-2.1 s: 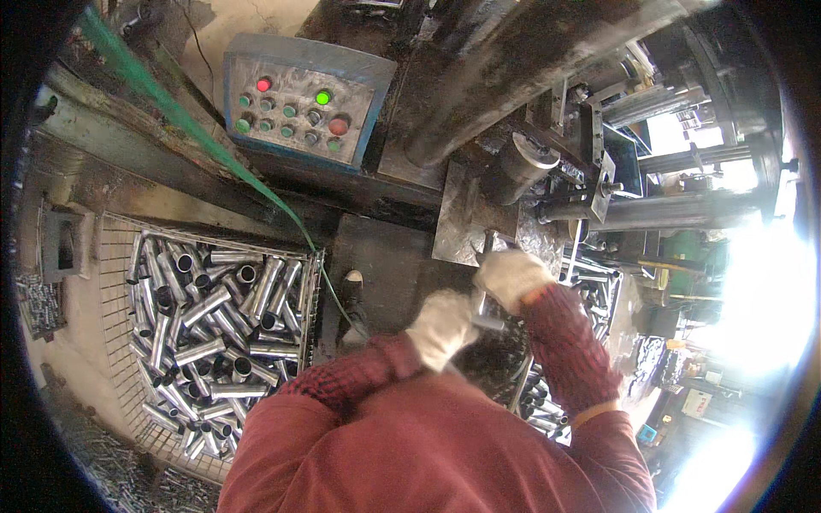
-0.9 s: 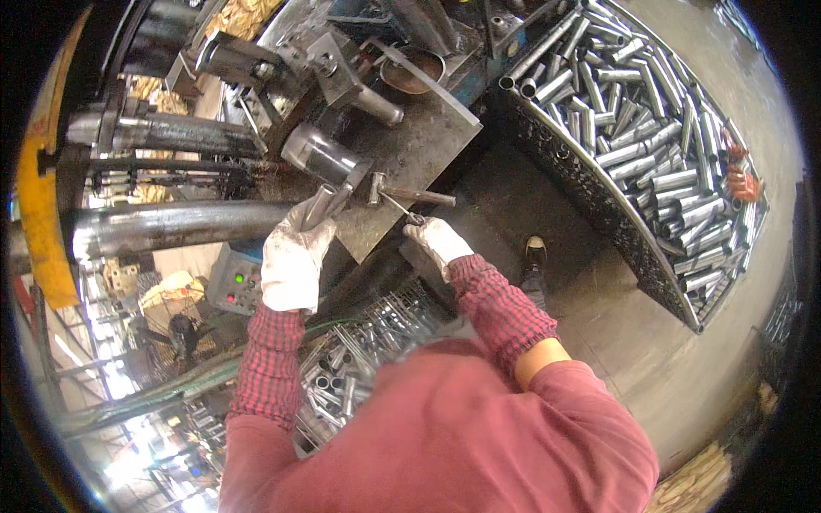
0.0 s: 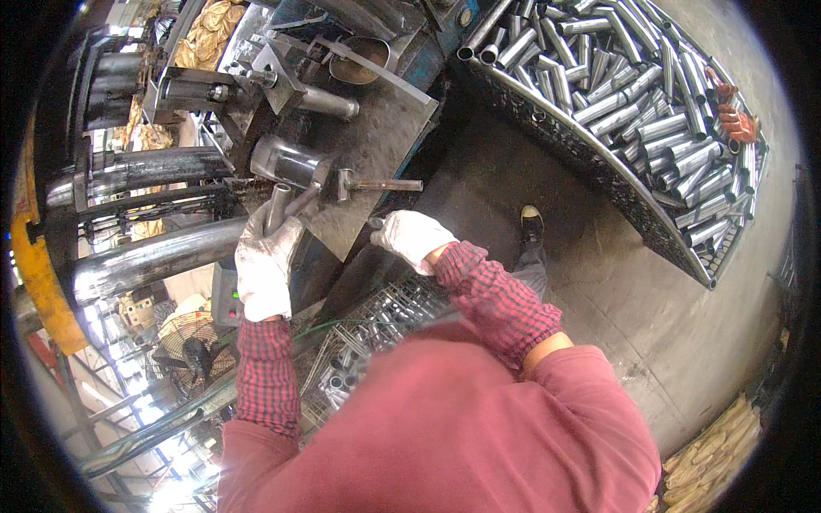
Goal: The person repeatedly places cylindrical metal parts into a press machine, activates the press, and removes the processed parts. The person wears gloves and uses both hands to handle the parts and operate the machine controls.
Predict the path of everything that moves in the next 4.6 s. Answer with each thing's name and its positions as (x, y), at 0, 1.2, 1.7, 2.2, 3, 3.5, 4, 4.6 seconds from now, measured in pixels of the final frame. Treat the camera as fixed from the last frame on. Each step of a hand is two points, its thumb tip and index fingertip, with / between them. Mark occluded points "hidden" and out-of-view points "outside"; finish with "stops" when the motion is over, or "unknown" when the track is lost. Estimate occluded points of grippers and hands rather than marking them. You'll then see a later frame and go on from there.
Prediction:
steel half-cylinder die with T-handle: (301, 168) hidden hidden (233, 228) (239, 187) (250, 190) (311, 177) (242, 143)
air blow gun with green hose: (377, 224) (160, 448) (155, 421) hidden hidden hidden hidden hidden
small hammer: (377, 185) (377, 185) (377, 185) (377, 185) (402, 183) (412, 137) (404, 133) (392, 129)
left hand: (295, 218)/(277, 202) (167, 428)/(165, 427) (168, 407)/(170, 407) (255, 349)/(250, 345) (294, 229)/(307, 233) (327, 241)/(344, 243) (411, 283)/(414, 283) (335, 269)/(340, 266)
right hand: (380, 240)/(385, 230) (264, 366)/(242, 347) (256, 361)/(242, 338) (204, 158)/(239, 133) (426, 179)/(431, 179) (429, 157)/(451, 151) (268, 130)/(288, 137) (159, 103)/(184, 114)

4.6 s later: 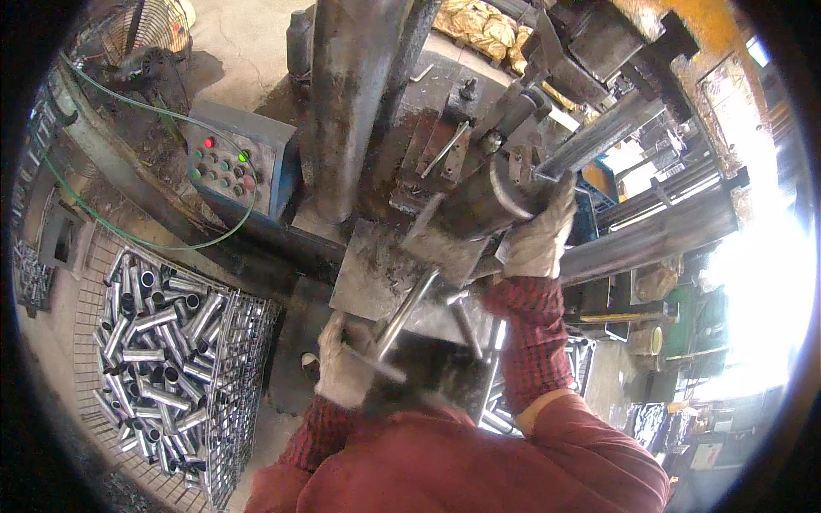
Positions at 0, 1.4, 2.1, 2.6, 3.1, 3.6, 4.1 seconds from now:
steel half-cylinder die with T-handle: (472, 214) (495, 169) (497, 142) (494, 145) (497, 134) stops
thin bent metal rod: (445, 149) (445, 149) (445, 149) (445, 149) (451, 133) (465, 169) (469, 155)
left hand: (350, 330)/(353, 331) (428, 293)/(411, 277) (466, 223)/(465, 222) (425, 179)/(412, 168) (437, 152)/(430, 152) (460, 227)/(456, 207) (316, 284)/(304, 276)
right hand: (571, 179)/(533, 177) (457, 320)/(468, 271) (456, 278)/(470, 251) (457, 252)/(462, 219) (454, 244)/(456, 233) (468, 185)/(467, 172) (478, 167)/(474, 163)

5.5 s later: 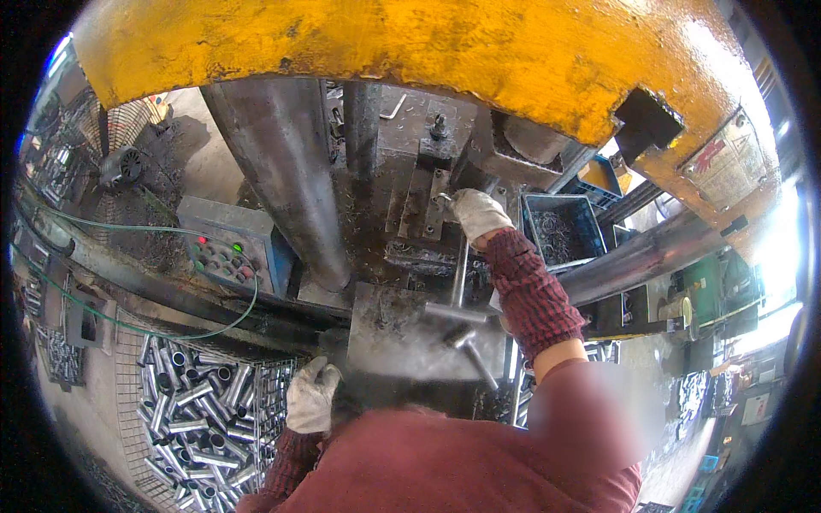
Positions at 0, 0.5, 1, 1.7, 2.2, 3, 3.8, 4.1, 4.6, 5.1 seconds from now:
thin bent metal rod: (448, 199) (449, 195) (455, 201) (455, 179) (449, 175) hidden hidden hidden hidden (382, 195)
left hand: (335, 371)/(324, 363) (329, 369)/(316, 362) (317, 372)/(304, 364) (290, 370)/(280, 360) (287, 375)/(281, 368) (262, 364)/(255, 358) (257, 353)/(250, 343) (265, 346)/(259, 339) (251, 352)/(247, 345) (264, 349)/(263, 341)
right hand: (462, 215)/(460, 209) (461, 203)/(463, 204) (467, 211)/(468, 206) (464, 200)/(464, 192) (451, 197)/(453, 187) (448, 194)/(452, 190) (424, 184)/(428, 183) (427, 179)/(411, 175) (405, 145)/(385, 140) (416, 161)/(396, 169)

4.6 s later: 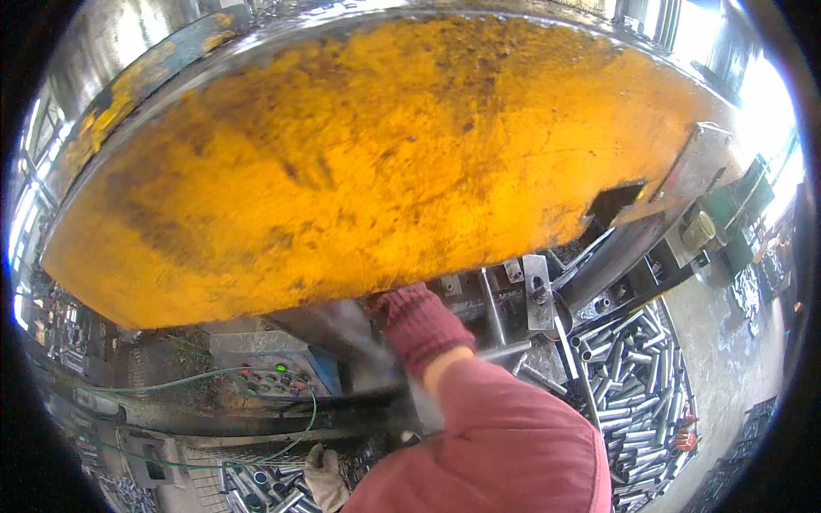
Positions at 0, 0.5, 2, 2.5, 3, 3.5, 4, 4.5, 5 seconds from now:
thin bent metal rod: hidden (391, 269) (427, 249) (441, 254) (459, 261) (464, 276) (468, 275) (466, 281) (467, 285)
left hand: (331, 453)/(324, 447) (342, 447)/(337, 440) (342, 449)/(337, 442) (332, 439)/(325, 433) (354, 459)/(344, 452) (362, 460)/(354, 455) (368, 463)/(360, 459) (371, 465)/(362, 459) (329, 462)/(320, 455)
right hand: (392, 215)/(372, 218) (408, 225)/(393, 240) (419, 262)/(419, 262) (409, 232)/(394, 235) (462, 285)/(467, 287) (475, 284)/(486, 280) (484, 278)/(484, 271) (476, 290)/(491, 293) (476, 311)/(475, 303)

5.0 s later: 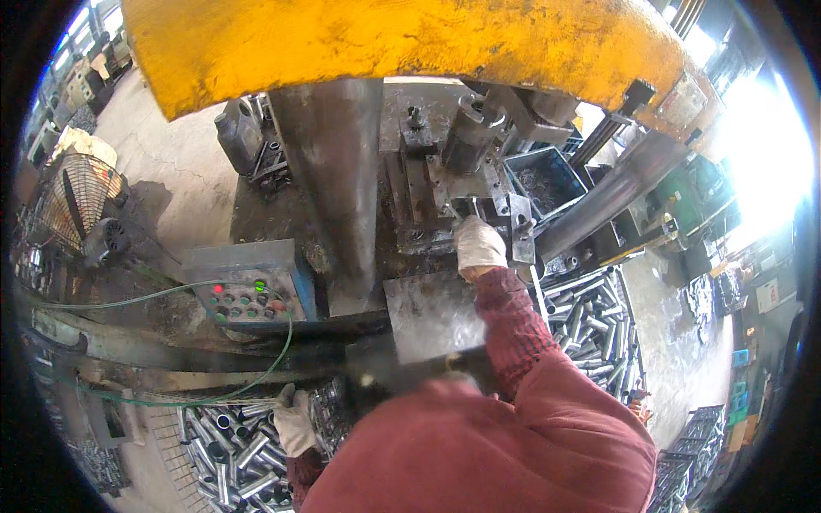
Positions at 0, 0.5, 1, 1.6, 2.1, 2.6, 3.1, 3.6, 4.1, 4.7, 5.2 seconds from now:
thin bent metal rod: (455, 214) (454, 201) (451, 203) (456, 202) (449, 179) (448, 179) (451, 180) (451, 176) (455, 175) (448, 176) (491, 157)
left hand: (304, 394)/(293, 388) (319, 384)/(308, 380) (342, 396)/(333, 393) (329, 417)/(320, 412) (309, 384)/(300, 382) (310, 396)/(301, 394) (311, 418)/(301, 411) (294, 472)/(288, 484) (300, 463)/(303, 465) (278, 450)/(283, 447) (286, 397)/(279, 389)
right hand: (461, 240)/(461, 233) (459, 205)/(466, 201) (457, 209)/(467, 202) (469, 205)/(476, 209) (468, 192)/(468, 189) (468, 196)/(465, 193) (467, 201)/(462, 196) (467, 192)/(461, 182) (466, 188)/(468, 181) (460, 196)/(454, 185) (500, 184)/(501, 191)

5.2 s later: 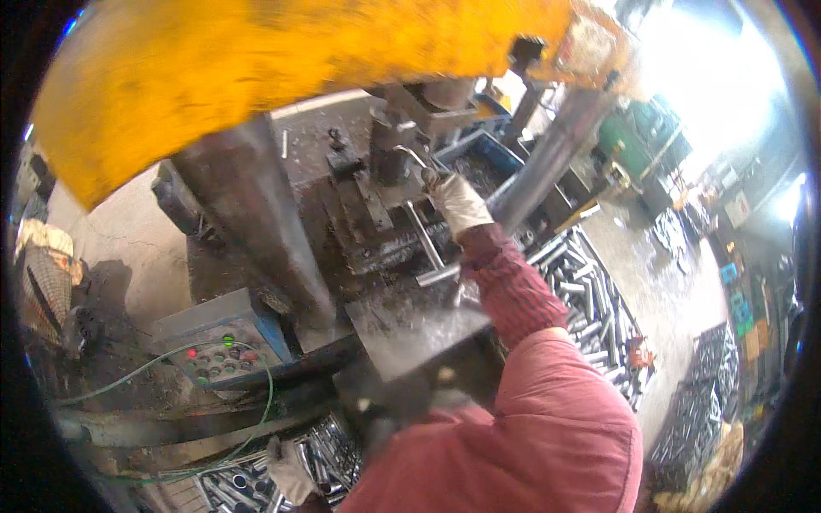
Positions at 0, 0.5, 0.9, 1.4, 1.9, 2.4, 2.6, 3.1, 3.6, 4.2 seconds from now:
steel half-cylinder die with T-handle: (390, 164) (390, 164) (384, 163) (394, 180) (389, 168) (400, 187) (401, 189) (390, 162) (393, 172) (397, 181)
thin bent metal rod: (416, 158) (481, 295) (485, 294) stops
left hand: (286, 443)/(277, 436) (378, 368)/(351, 360) (418, 292)/(407, 289) (426, 313)/(421, 311) (425, 294)/(419, 293) (436, 314)/(433, 319) (433, 311)/(429, 314) (415, 287)/(413, 287) (419, 299)/(415, 310) (401, 298)/(394, 293)
right hand: (431, 182)/(434, 188) (496, 316)/(497, 314) (482, 288)/(480, 271) (445, 288)/(439, 269) (441, 285)/(437, 270) (447, 295)/(439, 273) (448, 293)/(442, 268) (435, 281)/(428, 258) (432, 305)/(428, 269) (553, 355)/(563, 339)

